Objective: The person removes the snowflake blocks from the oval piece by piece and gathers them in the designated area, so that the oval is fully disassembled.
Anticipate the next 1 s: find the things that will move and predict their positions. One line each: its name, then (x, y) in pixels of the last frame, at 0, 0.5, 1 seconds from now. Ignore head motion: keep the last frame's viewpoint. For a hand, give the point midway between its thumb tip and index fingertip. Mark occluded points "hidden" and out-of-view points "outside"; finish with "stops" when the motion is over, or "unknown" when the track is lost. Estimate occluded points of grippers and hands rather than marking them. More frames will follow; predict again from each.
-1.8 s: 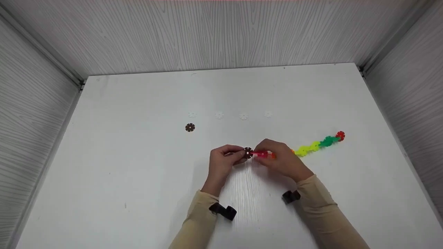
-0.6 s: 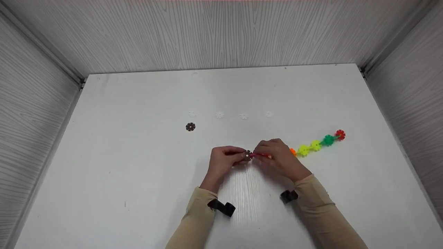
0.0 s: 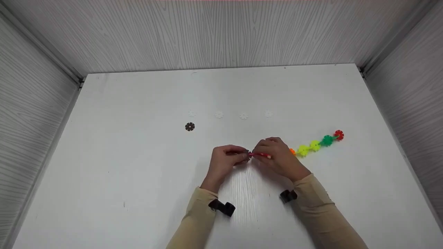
brown snowflake block: (247, 156) (230, 143) (220, 129)
left hand: (244, 149) (226, 138) (215, 125)

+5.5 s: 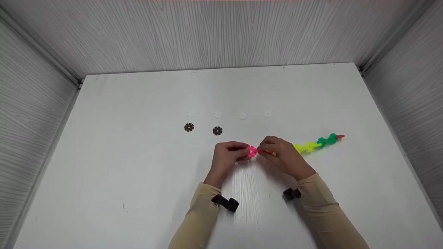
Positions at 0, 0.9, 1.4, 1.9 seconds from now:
pink snowflake block: (251, 151) (251, 151) (242, 140) (242, 133)
left hand: (246, 145) (246, 144) (237, 135) (237, 129)

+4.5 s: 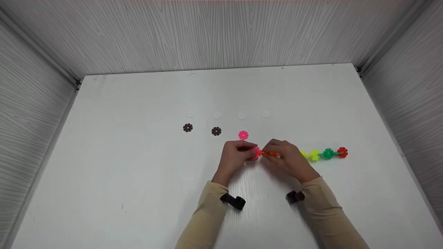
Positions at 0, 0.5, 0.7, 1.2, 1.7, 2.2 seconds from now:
pink snowflake block: (256, 152) (255, 152) (255, 151) (254, 152) (249, 144) (262, 133)
left hand: (254, 146) (252, 146) (252, 145) (251, 144) (245, 137) (257, 129)

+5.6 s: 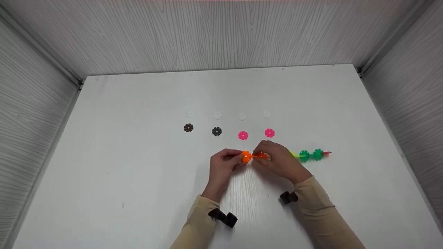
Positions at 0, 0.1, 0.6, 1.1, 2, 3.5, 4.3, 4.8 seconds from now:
orange snowflake block: (246, 157) (245, 158) (244, 160) (244, 162) (244, 164) (185, 143) stops
left hand: (240, 151) (239, 152) (238, 152) (239, 155) (238, 156) (179, 139) stops

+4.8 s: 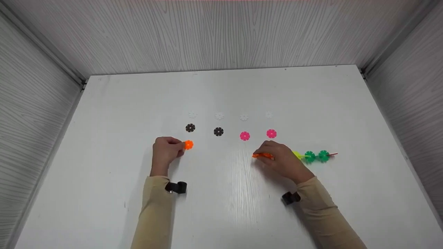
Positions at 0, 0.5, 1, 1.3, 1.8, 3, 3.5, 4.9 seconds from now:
chain of multicolored snowflake blocks: (297, 155) (295, 156) (297, 157) (295, 158) (284, 156) stops
orange snowflake block: (258, 156) (256, 155) (252, 158) (250, 160) (244, 155) stops
left hand: (181, 141) (206, 139) (241, 152) (248, 156) (239, 151) stops

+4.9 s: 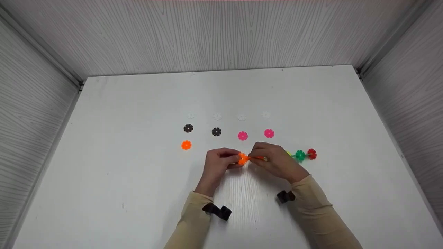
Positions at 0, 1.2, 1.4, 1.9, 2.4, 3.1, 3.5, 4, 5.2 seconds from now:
chain of multicolored snowflake blocks: (282, 156) (285, 155) (288, 157) (288, 155) (290, 155) stops
orange snowflake block: (242, 158) (238, 157) (236, 156) (221, 149) (214, 147) stops
left hand: (238, 151) (234, 150) (231, 148) (216, 143) (208, 143) (209, 144) (207, 143) (211, 139) (249, 153)

